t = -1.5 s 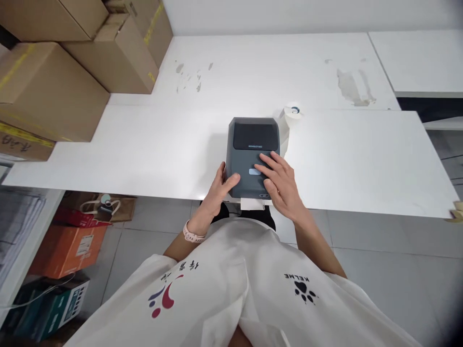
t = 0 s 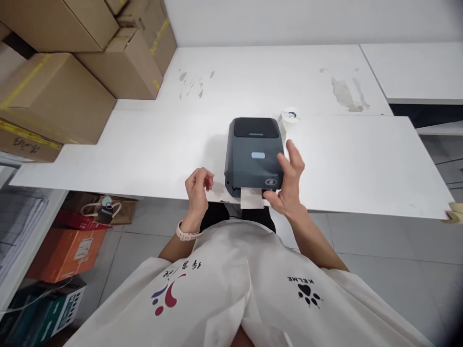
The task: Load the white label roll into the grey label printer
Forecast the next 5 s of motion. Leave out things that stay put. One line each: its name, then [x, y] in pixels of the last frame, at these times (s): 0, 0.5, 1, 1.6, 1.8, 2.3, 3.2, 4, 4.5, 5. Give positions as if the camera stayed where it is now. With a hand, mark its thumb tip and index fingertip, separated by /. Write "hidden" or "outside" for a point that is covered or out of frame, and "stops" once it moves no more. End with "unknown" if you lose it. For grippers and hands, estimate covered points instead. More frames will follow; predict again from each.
grey label printer with hinged lid: [255, 154] [252, 127] [252, 128] [252, 128] [252, 128] [252, 128] [252, 128] [252, 128] [253, 129] [253, 159]
small narrow white label roll: hidden [249, 158] [249, 157] [313, 146] [298, 149] stops
large wide white label roll: [289, 120] [289, 120] [289, 120] [289, 120] [289, 120] [302, 121] [248, 151] stops
left hand: [207, 168]/[213, 179] [240, 159]/[233, 137] [233, 161]/[232, 137] [234, 160]/[230, 138] unknown
right hand: [266, 190]/[279, 150] [303, 15]/outside [249, 160]/[243, 158] [306, 154]/[310, 145] [300, 146]/[301, 131] [297, 117]/[294, 109] [244, 172]/[236, 159] [257, 183]/[252, 168] [364, 40]/[288, 68] [266, 179]/[258, 170]

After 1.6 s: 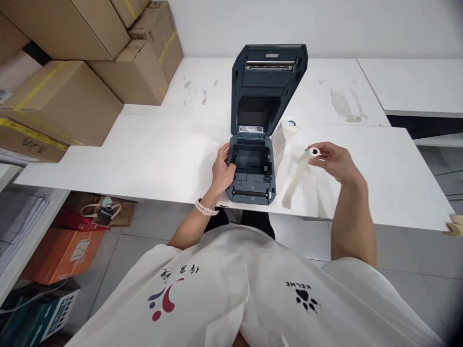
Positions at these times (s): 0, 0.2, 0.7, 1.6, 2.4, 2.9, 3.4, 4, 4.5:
grey label printer with hinged lid: [253, 135] [253, 135] [253, 135] [253, 135] [253, 135] [253, 136] [253, 165] stops
small narrow white label roll: [312, 153] [297, 155] stops
large wide white label roll: [289, 128] [289, 128] [301, 129] [247, 157] stops
right hand: [305, 162]/[308, 152] [299, 153]/[300, 139] [296, 125]/[293, 118] [243, 177]/[236, 164] [255, 188]/[251, 174] [354, 59]/[286, 81] [265, 185]/[257, 176] [267, 188]/[255, 177] [260, 189]/[252, 180]

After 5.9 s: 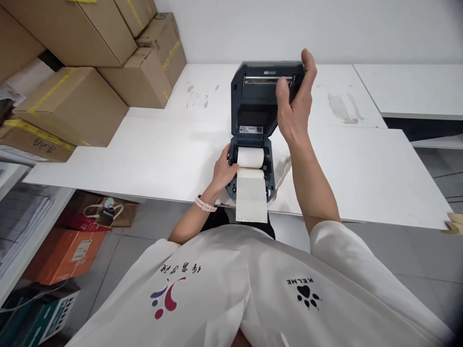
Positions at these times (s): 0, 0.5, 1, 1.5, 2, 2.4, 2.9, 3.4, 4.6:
small narrow white label roll: [295, 154] [295, 154] [295, 154] [295, 154] [291, 145] [246, 158] stops
large wide white label roll: [250, 157] [249, 156] [307, 114] [285, 126] stops
right hand: [282, 83]/[304, 39] [243, 167]/[240, 148] [296, 128]/[303, 100] [294, 136]/[299, 119] [286, 158]/[274, 143] [248, 164]/[240, 157] [246, 184]/[243, 180] [248, 190]/[241, 187] [247, 189]/[243, 187]

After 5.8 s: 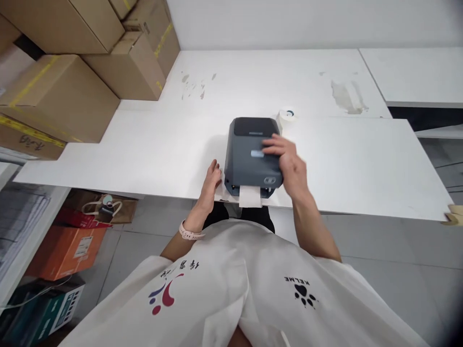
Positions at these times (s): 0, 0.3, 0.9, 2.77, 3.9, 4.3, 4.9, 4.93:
grey label printer with hinged lid: [254, 154] [252, 159] [251, 128] stops
small narrow white label roll: hidden hidden hidden [254, 161] [290, 149] stops
large wide white label roll: [287, 119] [287, 119] [287, 119] [287, 119] [289, 115] [275, 128] [248, 151] [247, 150]
left hand: [218, 167]/[217, 158] [243, 165]/[230, 150] [250, 200]/[247, 217] [234, 160]/[223, 133] unknown
right hand: [286, 153]/[264, 150] [266, 173]/[254, 166] [264, 175]/[256, 165] [259, 169]/[244, 160] [282, 121]/[285, 113] unknown

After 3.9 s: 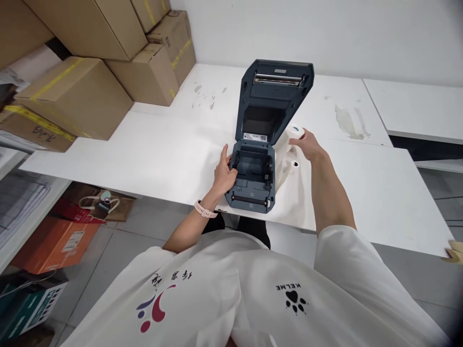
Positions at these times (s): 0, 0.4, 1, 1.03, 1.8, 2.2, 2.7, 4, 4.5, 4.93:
grey label printer with hinged lid: [257, 142] [257, 142] [257, 142] [257, 142] [257, 142] [257, 142] [259, 165] [252, 173] stops
large wide white label roll: [294, 134] [279, 145] [251, 165] stops

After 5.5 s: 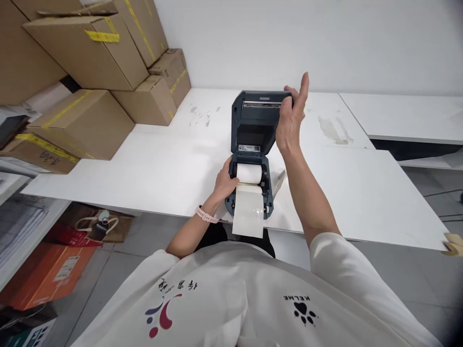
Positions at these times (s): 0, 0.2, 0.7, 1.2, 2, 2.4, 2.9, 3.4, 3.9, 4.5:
small narrow white label roll: [286, 173] [286, 173] [286, 173] [286, 173] [293, 174] [247, 169] [249, 179] stops
large wide white label roll: [249, 173] [249, 173] [247, 174] [300, 131] [279, 141] [279, 141] [279, 141] [279, 141] [279, 141] hidden
left hand: [242, 177]/[233, 156] [239, 178]/[232, 156] [236, 181]/[227, 158] [236, 181]/[226, 158] [236, 181]/[226, 157] [236, 181]/[227, 158] [237, 180]/[229, 158] [242, 178]/[229, 158] [244, 177]/[230, 158] [231, 198]/[220, 184]
right hand: [281, 105]/[302, 68] [268, 116]/[283, 86] [246, 185]/[237, 160] [290, 134]/[303, 120] [290, 178]/[284, 167] [243, 176]/[235, 162] [244, 232]/[236, 197] [254, 219]/[238, 200] [243, 234]/[237, 202] [299, 108]/[275, 95]

